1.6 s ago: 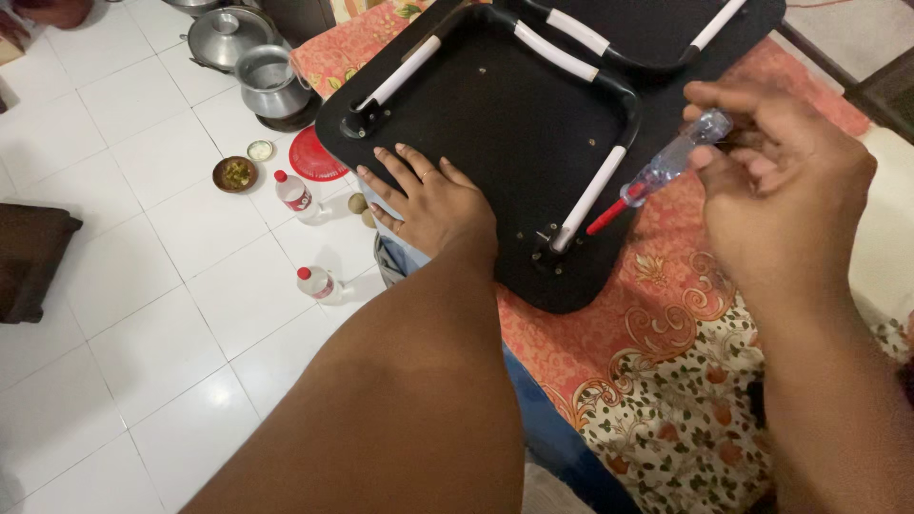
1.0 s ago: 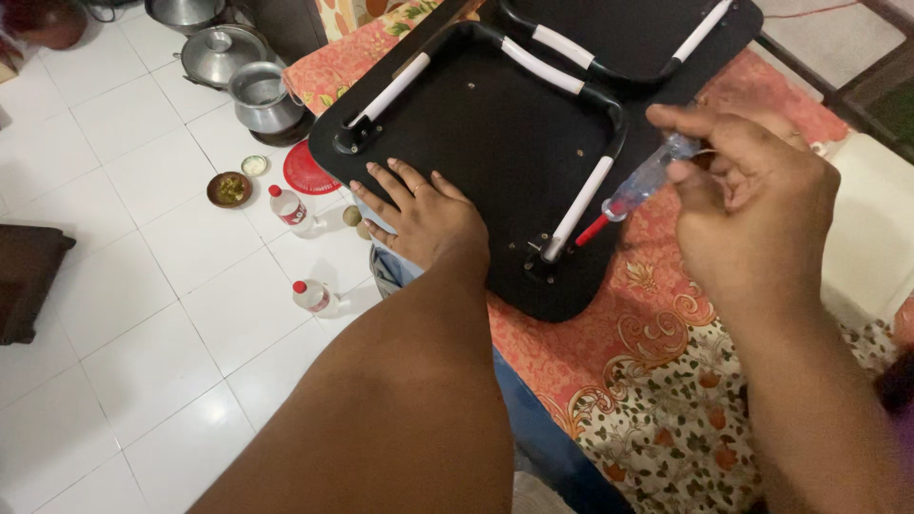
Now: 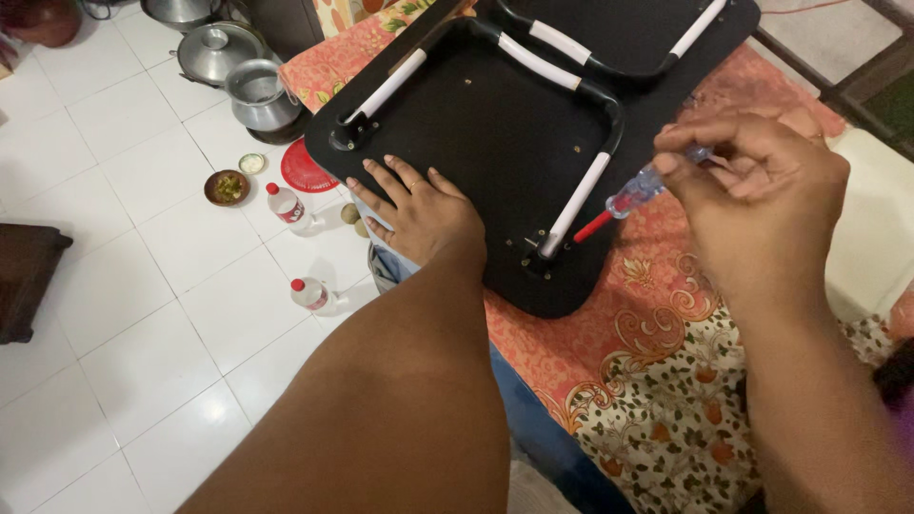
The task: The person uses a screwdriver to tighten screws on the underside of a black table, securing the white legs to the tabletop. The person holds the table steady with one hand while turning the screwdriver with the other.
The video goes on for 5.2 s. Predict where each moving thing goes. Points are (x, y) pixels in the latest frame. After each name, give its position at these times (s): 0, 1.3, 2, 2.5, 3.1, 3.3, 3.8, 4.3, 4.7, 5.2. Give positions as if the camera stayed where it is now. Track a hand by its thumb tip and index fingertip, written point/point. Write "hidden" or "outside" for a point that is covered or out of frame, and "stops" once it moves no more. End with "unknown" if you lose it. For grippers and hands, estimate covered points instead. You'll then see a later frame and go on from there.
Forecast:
screwdriver with clear handle and red shaft: (634, 194) (653, 197) (648, 209) (593, 192) (594, 182) (585, 184) (577, 185) (585, 188) (580, 189) (576, 172)
right hand: (661, 150)/(667, 123) (700, 174)/(689, 127) (700, 195)/(662, 159) (665, 180)/(613, 158) (672, 166)/(617, 148) (665, 155)/(602, 148) (635, 162)/(585, 154) (637, 168)/(594, 163) (598, 165)/(581, 164) (590, 112)/(619, 88)

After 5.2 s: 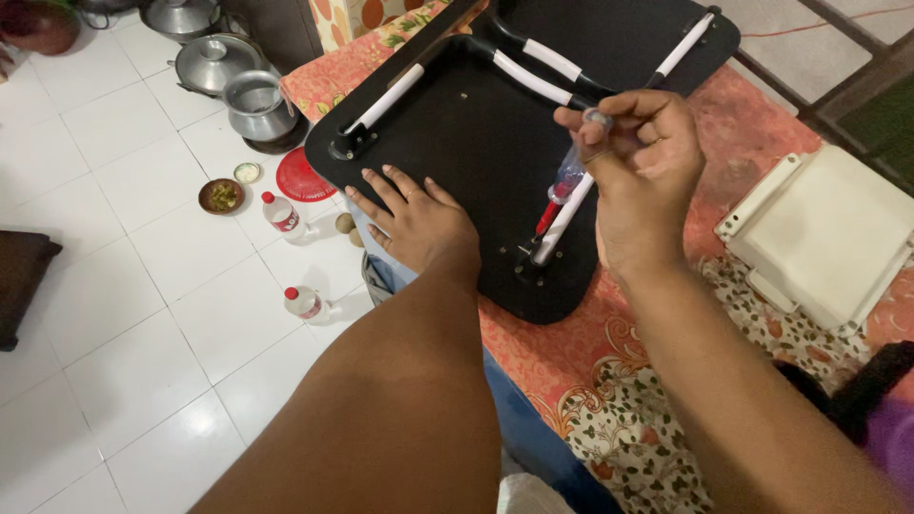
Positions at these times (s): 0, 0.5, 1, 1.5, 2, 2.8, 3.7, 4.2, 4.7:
screwdriver with clear handle and red shaft: (566, 183) (571, 183) (596, 186) (577, 178) (566, 174) (575, 186) (571, 196) (581, 195) (571, 209)
left hand: (426, 180)/(384, 164) (429, 180)/(386, 165) (428, 180)/(385, 165) (491, 175)/(484, 163) (569, 177)/(575, 161) (588, 183)/(591, 177) (586, 199)/(584, 173) (579, 208)/(582, 196) (560, 206)/(570, 201)
right hand: (579, 127)/(605, 104) (624, 122)/(623, 102) (633, 162)/(646, 102) (606, 156)/(621, 127) (579, 127)/(600, 119) (569, 145)/(597, 107) (584, 162)/(602, 146) (572, 182)/(602, 121) (599, 213)/(569, 200)

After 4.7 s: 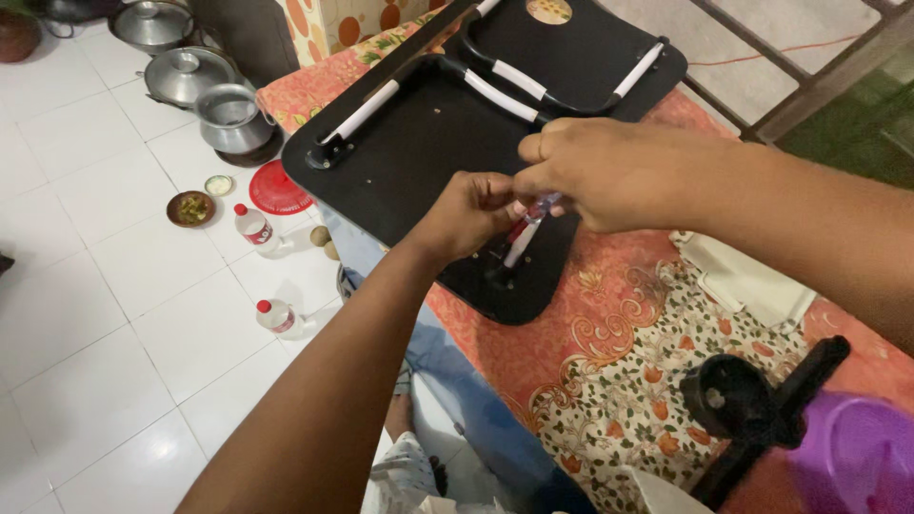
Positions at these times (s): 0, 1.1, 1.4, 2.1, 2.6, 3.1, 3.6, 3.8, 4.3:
left hand: (529, 208)/(538, 203) (491, 294)/(487, 218) stops
right hand: (564, 211)/(536, 201) (548, 212)/(554, 189) (554, 225)/(580, 194) (562, 209)/(533, 204) (536, 216)/(533, 197) (538, 209)/(611, 178) (548, 234)/(548, 189) (537, 210)/(615, 174) (561, 189)/(538, 171)

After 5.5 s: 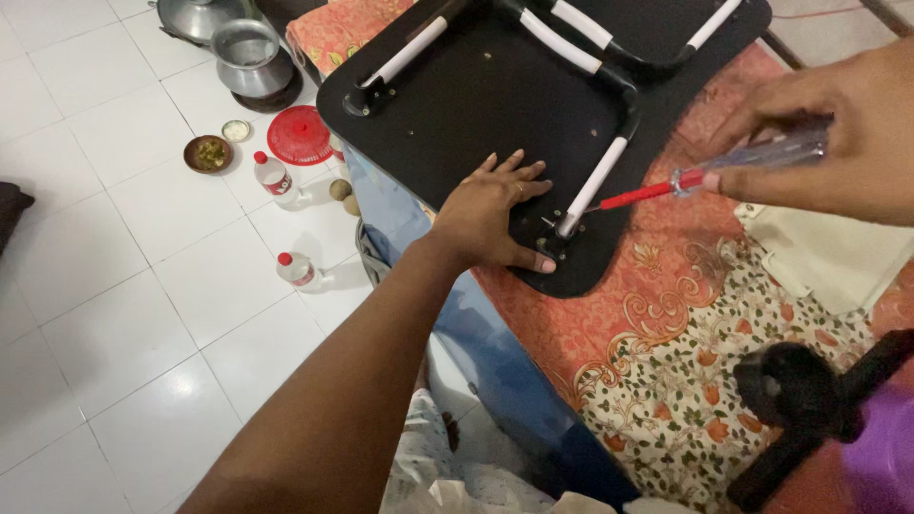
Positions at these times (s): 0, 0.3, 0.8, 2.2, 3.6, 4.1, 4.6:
screwdriver with clear handle and red shaft: (700, 176) (669, 238) (651, 231) (626, 189) (638, 199) stops
left hand: (542, 281)/(545, 188) (548, 285)/(550, 184) (549, 283)/(553, 183) (596, 226)/(606, 229) (605, 223)/(610, 214) (610, 240)/(600, 217) (603, 232)/(608, 223)
right hand: (714, 187)/(721, 154) (683, 259)/(698, 237) (662, 244)/(675, 228) (702, 73)/(666, 114) (662, 180)/(704, 158) (637, 214)/(657, 138) (622, 228)/(633, 151)

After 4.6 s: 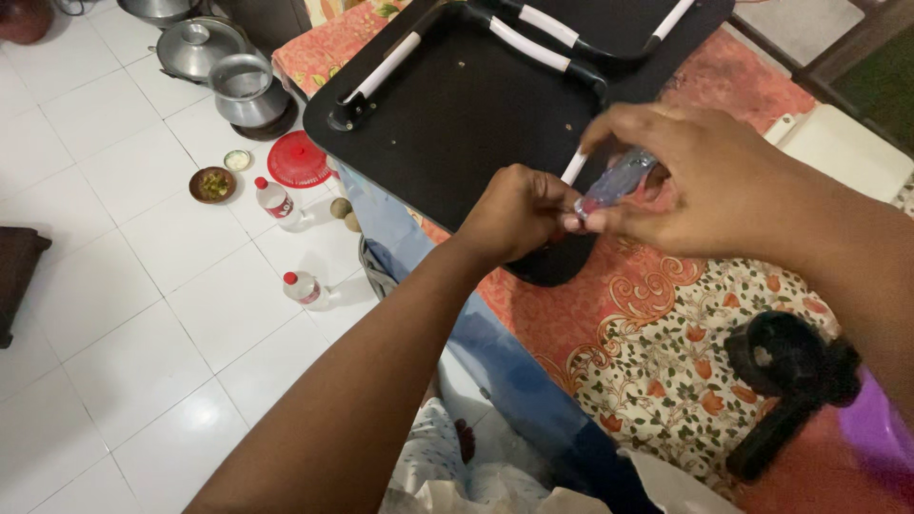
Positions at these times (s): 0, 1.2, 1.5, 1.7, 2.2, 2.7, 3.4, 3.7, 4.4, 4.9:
screwdriver with clear handle and red shaft: (601, 193) (624, 221) (602, 218) (581, 219) (598, 220) (592, 164) (547, 191) (553, 198) (555, 201) (544, 203)
left hand: (577, 225)/(582, 216) (528, 279)/(497, 162) (526, 287)/(491, 174) (525, 289)/(492, 175) stops
right hand: (582, 217)/(587, 143) (645, 249)/(640, 185) (622, 236)/(650, 201) (631, 209)/(577, 190) (615, 228)/(643, 182) (658, 154)/(611, 127) (590, 186)/(533, 151) (559, 208)/(572, 156) (579, 214)/(591, 171) (586, 192)/(559, 170)

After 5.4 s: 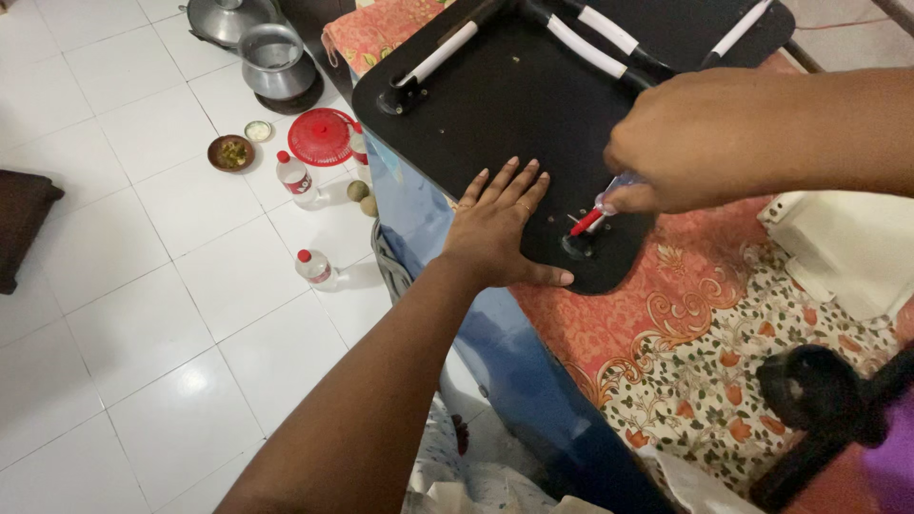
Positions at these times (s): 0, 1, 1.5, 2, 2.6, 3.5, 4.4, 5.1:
screwdriver with clear handle and red shaft: (606, 203) (595, 207) (608, 201) (615, 195) (610, 188) (613, 198) (622, 190) (599, 199)
right hand: (629, 210)/(661, 174) (643, 193)/(609, 175) (631, 207)/(673, 168) (625, 189)/(660, 150) (627, 217)/(608, 133) (604, 200)/(621, 153) (654, 208)/(635, 145) (647, 170)/(618, 163)

